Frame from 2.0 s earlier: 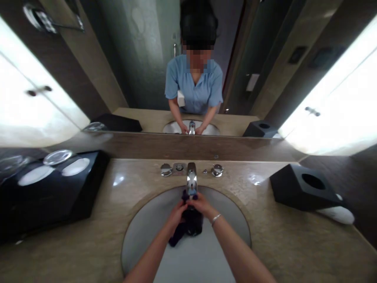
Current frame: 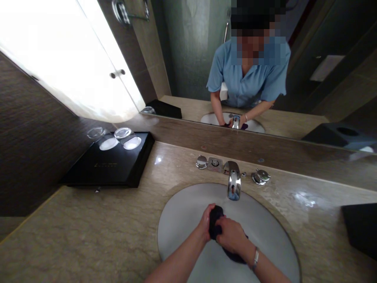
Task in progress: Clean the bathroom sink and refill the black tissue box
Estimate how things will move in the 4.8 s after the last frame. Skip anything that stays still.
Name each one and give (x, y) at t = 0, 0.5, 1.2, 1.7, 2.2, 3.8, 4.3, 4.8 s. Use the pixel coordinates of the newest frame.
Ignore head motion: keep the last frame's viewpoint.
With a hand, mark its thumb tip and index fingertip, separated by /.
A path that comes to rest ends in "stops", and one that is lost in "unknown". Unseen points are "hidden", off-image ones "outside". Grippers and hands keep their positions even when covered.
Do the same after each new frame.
purple cleaning cloth: (227, 242) (248, 227) (250, 246) (250, 246) (239, 222) outside (237, 228) (216, 212)
black soap dish: (216, 219) (216, 215) (220, 207) (322, 214) (323, 218) stops
left hand: (214, 203)/(221, 210) (212, 198)/(219, 206) (216, 195)/(223, 199) (215, 204)/(214, 205) (162, 209)/(162, 204) outside/(234, 271) (222, 199)/(222, 200) (212, 192)/(220, 197)
right hand: (218, 228)/(214, 223) (225, 224)/(222, 216) (231, 210)/(228, 204) (338, 224)/(335, 228) (240, 214)/(250, 211) (277, 276)/(271, 249) (236, 225)/(237, 214) (218, 202)/(217, 194)

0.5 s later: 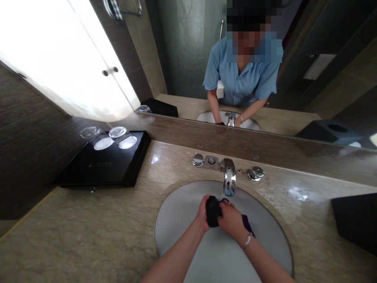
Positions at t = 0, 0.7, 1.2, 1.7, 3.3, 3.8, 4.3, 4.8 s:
purple cleaning cloth: (244, 222) (246, 240) (246, 240) (235, 217) (268, 276) (233, 223) (212, 209) (214, 197)
black soap dish: (213, 211) (217, 203) (313, 207) (315, 211) stops
left hand: (209, 195)/(216, 202) (213, 192)/(220, 196) (212, 201)/(211, 202) (159, 207)/(160, 203) (230, 279)/(230, 265) (218, 196)/(219, 197) (209, 189)/(217, 194) unknown
right hand: (222, 220)/(219, 212) (227, 207)/(224, 200) (328, 216)/(326, 220) (237, 210)/(246, 206) (271, 267)/(265, 242) (233, 221)/(233, 210) (214, 199)/(214, 191) (219, 198)/(216, 193)

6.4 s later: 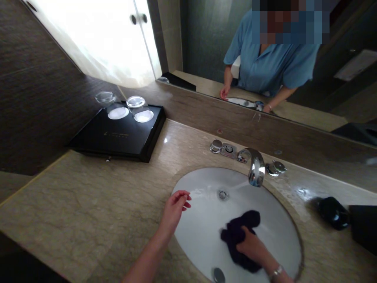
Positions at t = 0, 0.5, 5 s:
purple cleaning cloth: (242, 236) (246, 192) (230, 232)
left hand: (188, 196)/(189, 196) (191, 206)/(194, 205) (237, 208)/(231, 210)
right hand: (240, 242)/(239, 226) (252, 202)/(242, 194) (228, 243)/(226, 225)

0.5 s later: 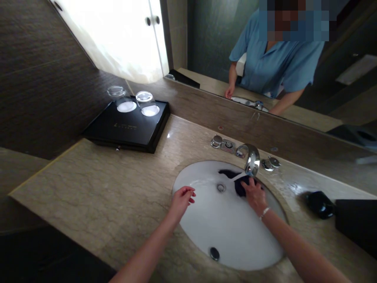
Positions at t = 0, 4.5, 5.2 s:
purple cleaning cloth: (242, 183) (225, 216) (241, 211)
left hand: (192, 191)/(194, 191) (233, 197)/(228, 198) unknown
right hand: (246, 192)/(238, 186) (223, 223)/(222, 210) unknown

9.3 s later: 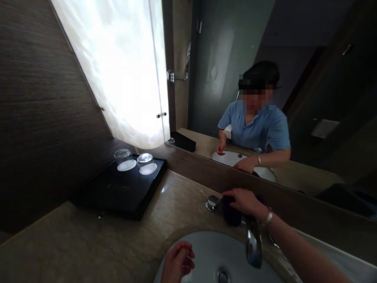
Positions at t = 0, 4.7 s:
purple cleaning cloth: (231, 210) outside
left hand: (189, 246)/(190, 249) outside

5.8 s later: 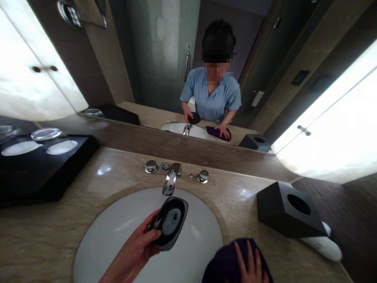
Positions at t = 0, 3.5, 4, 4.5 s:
purple cleaning cloth: hidden (233, 228) outside outside
black soap dish: (169, 223) (178, 246) hidden hidden
left hand: (164, 229)/(162, 210) (173, 277)/(169, 228) unknown

